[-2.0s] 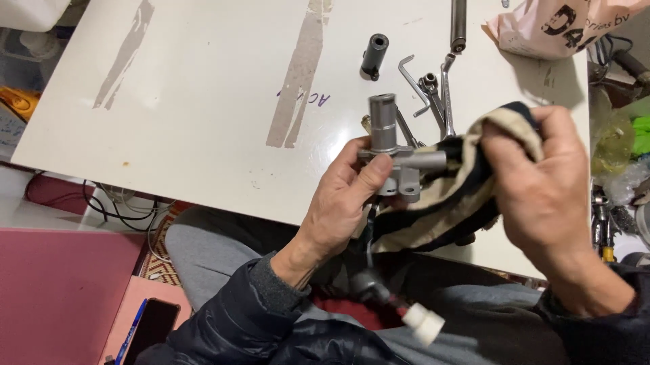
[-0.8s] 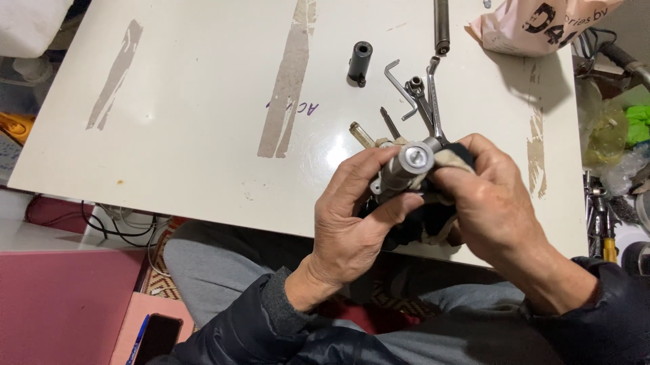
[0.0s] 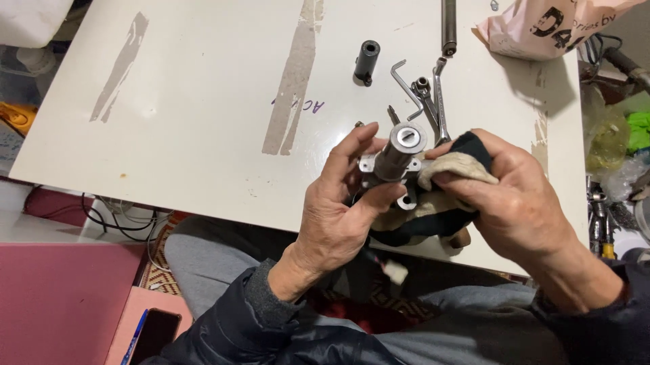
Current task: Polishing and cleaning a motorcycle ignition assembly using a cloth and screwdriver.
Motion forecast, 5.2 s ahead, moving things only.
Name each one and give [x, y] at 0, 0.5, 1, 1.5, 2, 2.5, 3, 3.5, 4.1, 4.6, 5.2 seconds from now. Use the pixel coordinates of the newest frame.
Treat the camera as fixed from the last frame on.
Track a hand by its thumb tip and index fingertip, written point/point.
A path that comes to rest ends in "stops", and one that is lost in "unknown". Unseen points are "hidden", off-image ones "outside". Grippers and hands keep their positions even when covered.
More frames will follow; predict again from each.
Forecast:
silver motorcycle ignition assembly with wire: [391, 164] [381, 157] [358, 160] [388, 172] [386, 170] [383, 164] [393, 171] [380, 166] [376, 161] [393, 169] [396, 175]
black and cream striped cloth: [447, 193] [446, 188] [453, 165] [446, 176] [452, 174] [433, 170] [434, 169] [448, 170] [415, 180] [431, 196] [435, 195]
left hand: [401, 196]/[376, 126] [399, 196]/[361, 119] [373, 183]/[348, 112] [411, 210]/[383, 121] [402, 210]/[381, 130] [387, 196]/[376, 133] [401, 207]/[385, 141] [387, 189]/[380, 134] [386, 189]/[381, 134] [401, 200]/[390, 135] [403, 216]/[391, 130]
right hand: [445, 182]/[430, 160] [421, 212]/[429, 164] [448, 171]/[452, 132] [429, 187]/[442, 152] [449, 151]/[459, 157] [420, 186]/[414, 161] [420, 190]/[415, 172] [445, 163]/[450, 143] [419, 191]/[407, 176] [420, 177]/[413, 170] [433, 172]/[426, 156]

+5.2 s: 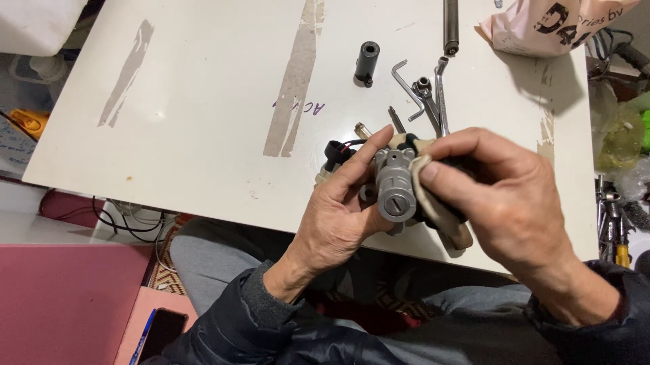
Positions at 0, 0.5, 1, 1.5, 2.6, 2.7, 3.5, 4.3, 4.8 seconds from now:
silver motorcycle ignition assembly with wire: [395, 177] [396, 188] [395, 186] [392, 184] [373, 168] [367, 163] [412, 182] [393, 181] [382, 189]
black and cream striped cloth: [435, 198] [433, 210] [433, 213] [433, 208] [422, 198] [411, 182] [449, 222] [464, 195] [435, 208]
left hand: [402, 219]/[390, 132] [398, 228]/[395, 145] [393, 226]/[391, 143] [391, 218]/[390, 140] [378, 201]/[365, 133] [371, 191]/[359, 133] [384, 188]/[392, 145] [398, 217]/[397, 167] [405, 229]/[393, 177]
right hand: [432, 174]/[426, 158] [423, 191]/[415, 177] [420, 188]/[416, 175] [423, 195]/[410, 170] [427, 191]/[415, 166] [409, 194]/[398, 164] [435, 174]/[415, 163] [493, 133]/[482, 122] [458, 217]/[418, 165]

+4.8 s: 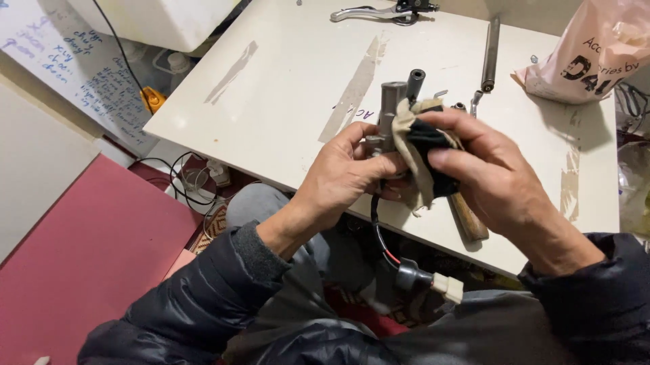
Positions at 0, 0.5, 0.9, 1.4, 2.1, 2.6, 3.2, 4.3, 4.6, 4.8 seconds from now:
silver motorcycle ignition assembly with wire: [388, 140] [404, 132] [424, 124] [410, 110] [410, 117] [405, 139] [417, 132] [426, 140] [425, 136] [429, 135]
black and cream striped cloth: [422, 154] [452, 156] [444, 169] [440, 163] [428, 177] [422, 187] [423, 186] [425, 197] [421, 195] [430, 194]
left hand: [399, 163]/[397, 139] [414, 155]/[412, 133] [443, 172]/[441, 123] [422, 136]/[424, 118] [417, 137]/[424, 113] [407, 162]/[416, 133] [413, 140]/[434, 135] [422, 149]/[438, 141] [421, 144]/[440, 141] [425, 144]/[443, 143]
right hand: [438, 160]/[414, 124] [471, 131]/[471, 140] [460, 135]/[460, 148] [460, 155]/[480, 148] [454, 149]/[454, 131] [429, 148]/[430, 128] [435, 147]/[437, 144] [441, 157]/[440, 158] [443, 161]/[441, 164] [454, 146]/[453, 146]

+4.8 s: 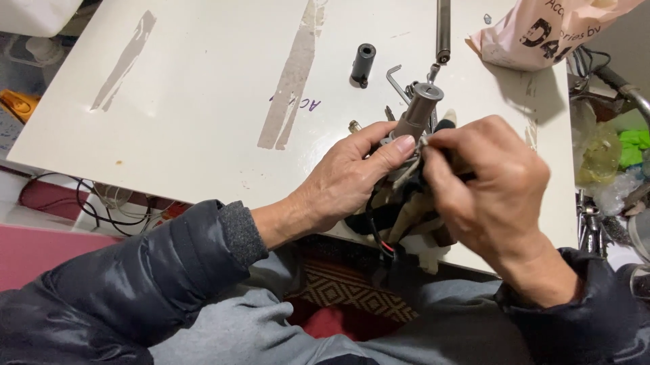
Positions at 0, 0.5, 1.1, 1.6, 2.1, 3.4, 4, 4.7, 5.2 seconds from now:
black and cream striped cloth: [411, 200] [405, 197] [417, 190] [401, 198] [402, 197] [391, 204] [415, 186] [399, 202] [418, 183]
left hand: [404, 145]/[423, 140] [398, 137]/[411, 155] [391, 134]/[408, 151] [397, 135]/[415, 150] [396, 135]/[416, 148] [393, 139]/[404, 125] [384, 138]/[395, 117] [386, 137]/[394, 126] [381, 134]/[387, 123]
right hand: [436, 143]/[434, 143] [422, 153]/[420, 147] [440, 143]/[442, 141] [423, 153]/[415, 147] [425, 147]/[425, 139] [411, 156]/[410, 146] [443, 142]/[444, 131] [420, 161]/[417, 149] [453, 145]/[450, 135]

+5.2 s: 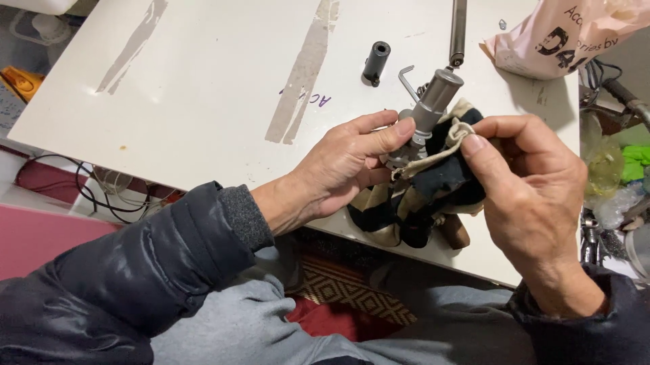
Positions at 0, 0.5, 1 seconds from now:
silver motorcycle ignition assembly with wire: [416, 130] [415, 126] [434, 127]
right hand: [470, 144]/[468, 134] [475, 154]/[481, 134] [452, 155]/[462, 141]

